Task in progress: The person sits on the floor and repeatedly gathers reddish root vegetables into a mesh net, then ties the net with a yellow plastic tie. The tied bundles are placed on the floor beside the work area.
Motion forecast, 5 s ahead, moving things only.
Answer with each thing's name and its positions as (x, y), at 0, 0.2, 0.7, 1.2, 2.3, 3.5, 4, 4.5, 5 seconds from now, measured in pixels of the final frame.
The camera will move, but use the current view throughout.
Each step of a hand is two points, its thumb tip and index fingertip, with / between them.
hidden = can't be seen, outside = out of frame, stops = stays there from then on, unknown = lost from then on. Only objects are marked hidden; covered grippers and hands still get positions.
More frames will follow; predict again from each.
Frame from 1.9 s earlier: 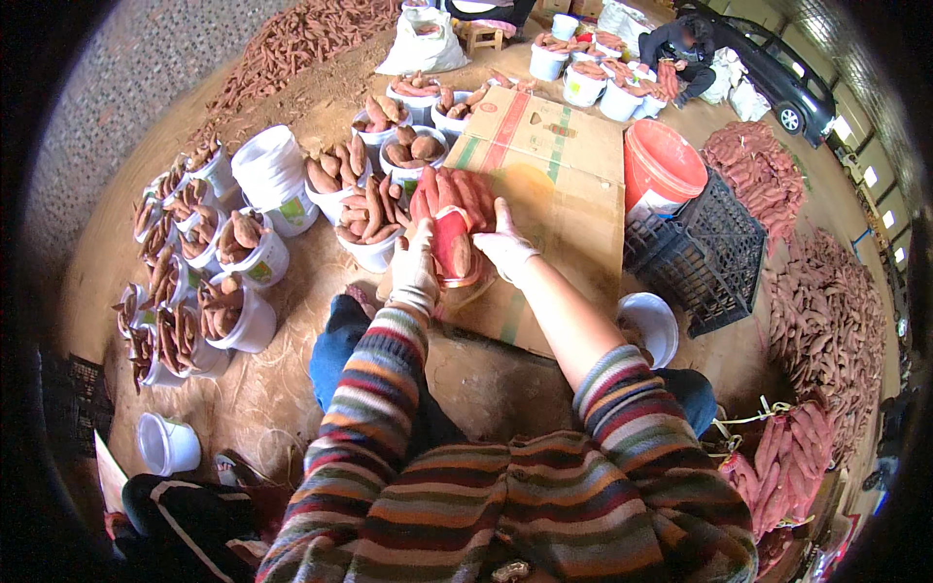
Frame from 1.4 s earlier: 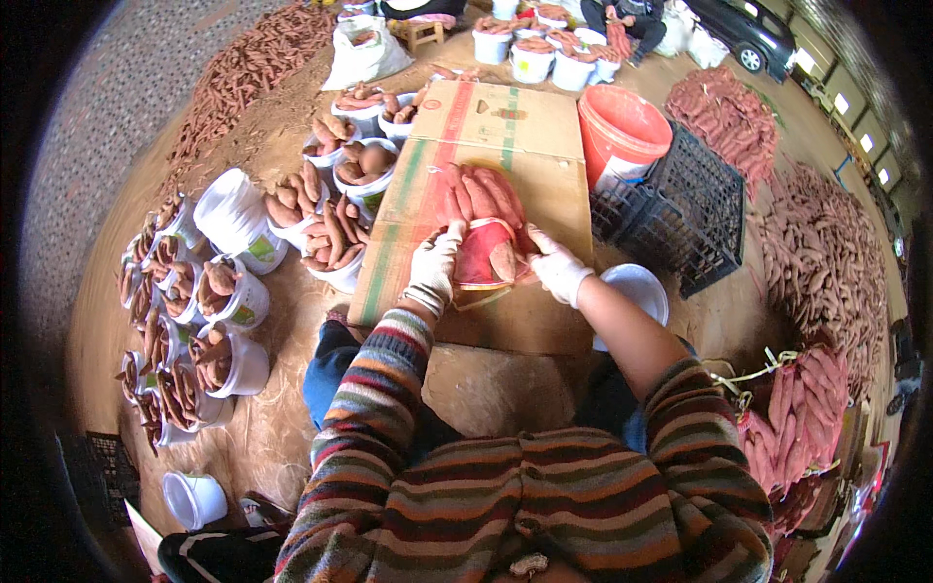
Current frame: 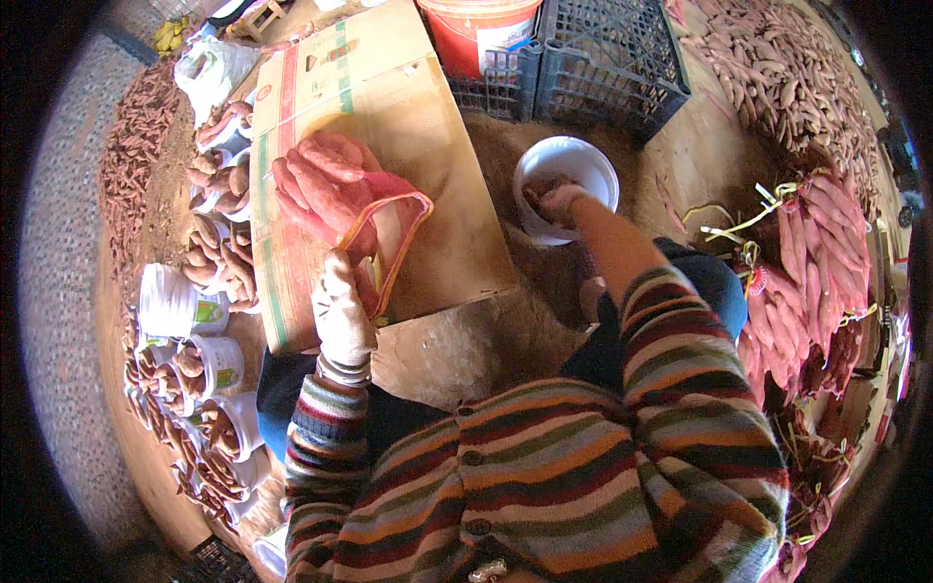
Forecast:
red mesh bag of sweet potatoes: (347, 201) (341, 203) (316, 214) (295, 233) (279, 237) (311, 182) (302, 179) (316, 178) (327, 175)
large muddy sweet potato: hidden hidden (562, 150) (454, 299) (396, 265) (412, 243) (393, 208) (383, 203) (400, 212)
left hand: (336, 257)/(362, 267) (334, 255)/(373, 255) (322, 257)/(358, 240) (362, 278)/(351, 239) (281, 287)/(301, 252) (369, 193)/(358, 185) (392, 198)/(390, 195) (290, 228)/(260, 218) (371, 216)/(384, 202)
right hand: (550, 203)/(549, 203) (554, 211)/(556, 208) (625, 159)/(597, 174) (490, 317)/(469, 282) (446, 277)/(431, 237) (446, 277)/(432, 234) (378, 253)/(372, 230) (383, 191)/(384, 198) (408, 208)/(395, 208)

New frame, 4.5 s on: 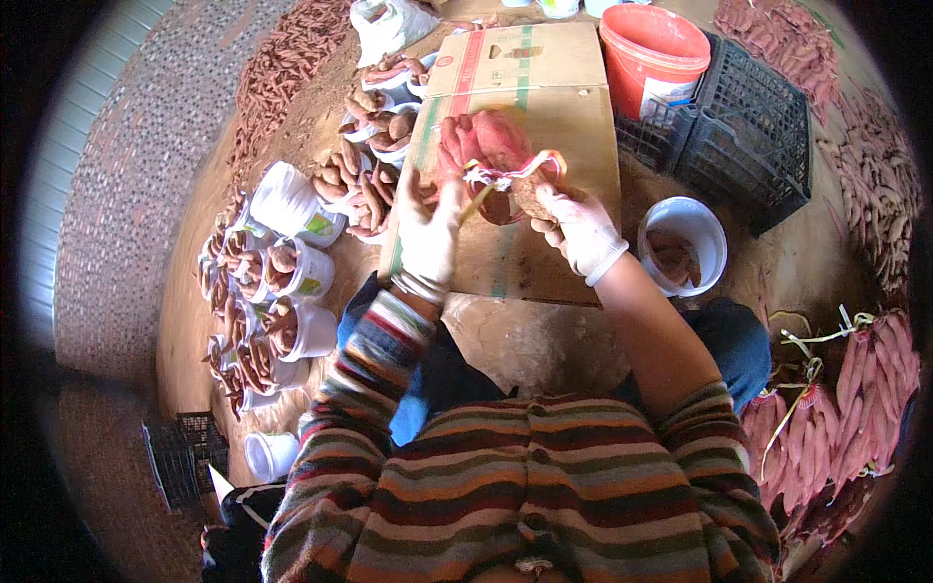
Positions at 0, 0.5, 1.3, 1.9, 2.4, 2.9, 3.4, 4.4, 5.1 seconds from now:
red mesh bag of sweet potatoes: (488, 153) (493, 155) (499, 170) (499, 170) (499, 170) (499, 153) (495, 162) (481, 141) (439, 111)
large muddy sweet potato: (534, 195) (542, 209) (597, 319) (591, 311) (607, 290) (572, 238) (544, 158) hidden hidden
left hand: (456, 182)/(427, 164) (516, 204)/(530, 196) (588, 271)/(598, 274) (574, 251)/(586, 254) (538, 268)/(494, 254) (523, 180)/(515, 163) (521, 221)/(536, 212) (365, 36)/(363, 34) (401, 59)/(396, 58)
right hand: (538, 186)/(534, 192) (553, 208)/(541, 203) (604, 311)/(616, 308) (641, 295)/(632, 295) (621, 298)/(600, 286) (587, 238)/(560, 228) (561, 166)/(565, 162) (511, 3)/(512, 5) (514, 64)/(514, 67)

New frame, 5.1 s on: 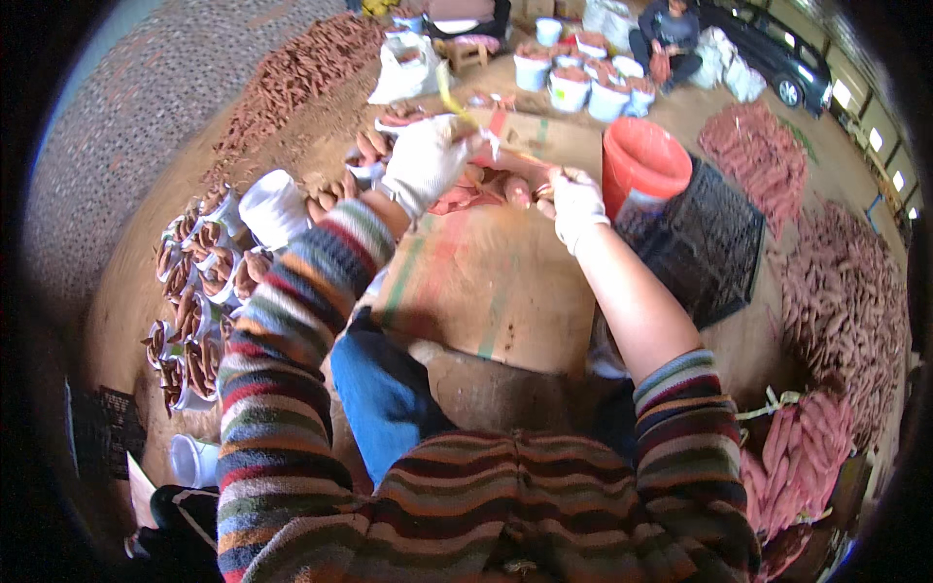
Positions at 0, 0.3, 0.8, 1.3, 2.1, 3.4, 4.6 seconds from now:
red mesh bag of sweet potatoes: (481, 187) (476, 238) (471, 239) (475, 237) (468, 226) (469, 235) (471, 236)
left hand: (482, 138)/(473, 133) (521, 305)/(514, 296) (497, 292)/(496, 291) (497, 284)/(462, 263) (489, 252)/(432, 228) (499, 261)/(470, 247) (488, 266)/(493, 260)
right hand: (551, 166)/(548, 168) (564, 279)/(564, 278) (523, 320)/(546, 287) (532, 301)/(534, 293) (534, 260)/(536, 266) (540, 289)/(545, 296) (546, 289)/(549, 288)

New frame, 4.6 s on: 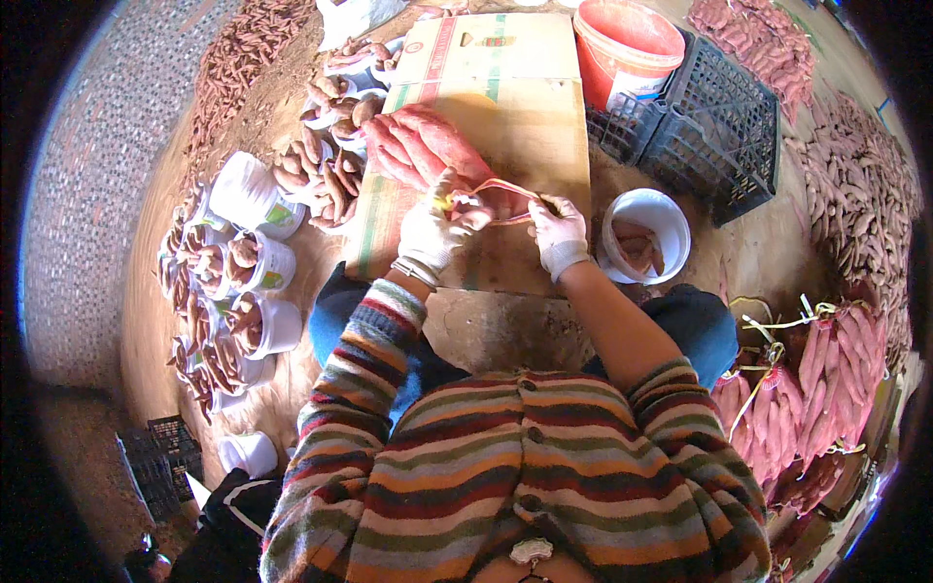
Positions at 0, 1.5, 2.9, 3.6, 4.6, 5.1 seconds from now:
red mesh bag of sweet potatoes: (430, 159) (421, 158) (404, 157) (416, 159) (432, 157) (429, 158)
long tapered sweet potato: hidden (624, 227) (441, 160) hidden hidden hidden
left hand: (451, 189)/(459, 179) (484, 196)/(478, 211) (486, 189)/(481, 189) (472, 200)/(475, 208) (468, 204)/(472, 217) (463, 211)/(465, 225)
right hand: (530, 199)/(535, 198) (675, 247)/(661, 253) (490, 179)/(474, 183) (450, 242)/(440, 236) (484, 210)/(501, 212) (467, 190)/(491, 201)

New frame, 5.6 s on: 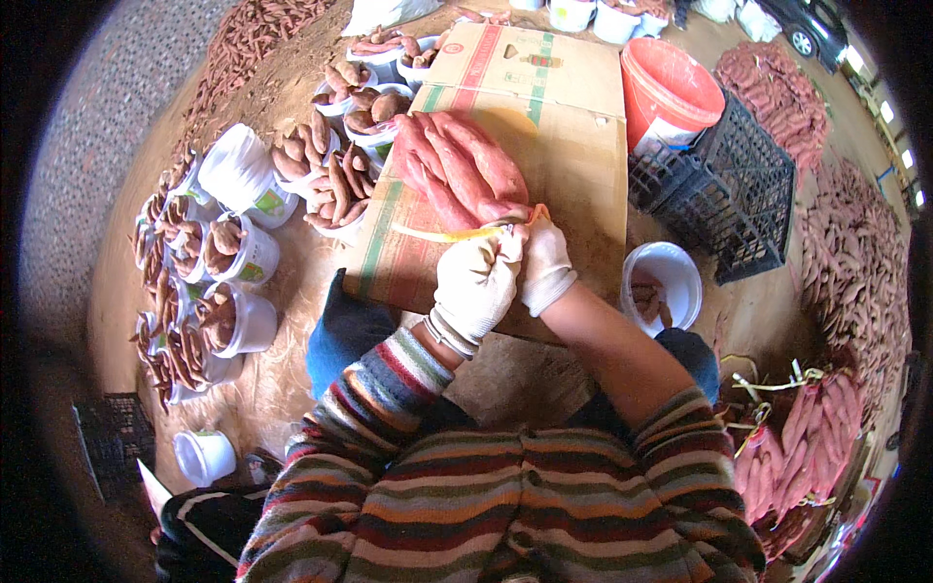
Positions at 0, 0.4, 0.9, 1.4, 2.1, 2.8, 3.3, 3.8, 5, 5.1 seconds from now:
red mesh bag of sweet potatoes: (461, 172) (464, 171) (467, 172) (463, 168) (449, 173) (481, 186) (499, 189) (480, 186) (465, 171) (469, 172)
slender reddish sweet potato: hidden hidden hidden hidden hidden hidden hidden (699, 282) (521, 195) (524, 196)
left hand: (519, 233)/(517, 248) (529, 239)/(525, 246) (530, 240)/(522, 254) (538, 249)/(532, 250) (543, 252)/(536, 256) (516, 233)/(508, 254) (516, 234)/(519, 251) (521, 239)/(527, 251) (541, 246)/(539, 248) (540, 245)/(538, 250)
right hand: (503, 215)/(488, 219) (553, 201)/(530, 172) (495, 221)/(512, 180) (492, 223)/(507, 176) (458, 208)/(446, 175) (645, 239)/(636, 223) (654, 321)/(663, 314) (721, 295)/(724, 297) (552, 233)/(559, 222) (557, 234)/(565, 224)

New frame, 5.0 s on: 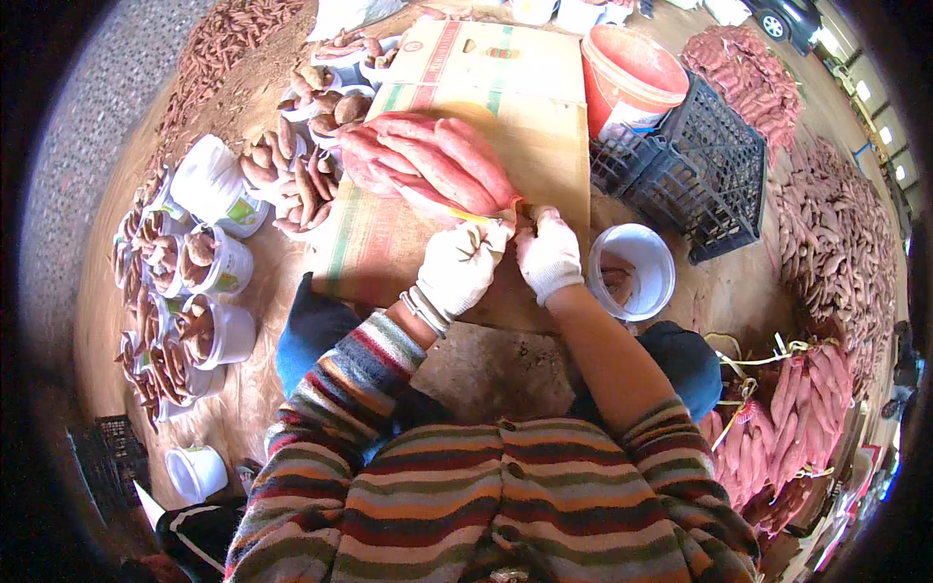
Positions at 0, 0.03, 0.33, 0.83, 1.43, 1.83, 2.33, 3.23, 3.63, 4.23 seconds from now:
red mesh bag of sweet potatoes: (423, 165) (426, 165) (437, 161) (467, 169) (444, 166) (429, 170) (421, 163) (437, 160) (433, 163) (475, 177)
slender reddish sweet potato: hidden hidden hidden (613, 277) (663, 251) (606, 272) (482, 190) hidden hidden hidden
left hand: (501, 232)/(499, 234) (499, 231)/(498, 237) (488, 234)/(494, 241) (483, 214)/(488, 230) (492, 211)/(502, 229) (494, 208)/(512, 217) (508, 214)/(517, 222) (494, 208)/(502, 227) (488, 216)/(494, 229) (488, 208)/(495, 221)
right hand: (514, 220)/(521, 209) (519, 221)/(527, 211) (540, 206)/(548, 199) (603, 288)/(614, 288) (687, 279)/(677, 281) (661, 331)/(643, 313) (520, 232)/(513, 224) (508, 230)/(547, 192) (508, 212)/(529, 189) (640, 258)/(644, 252)

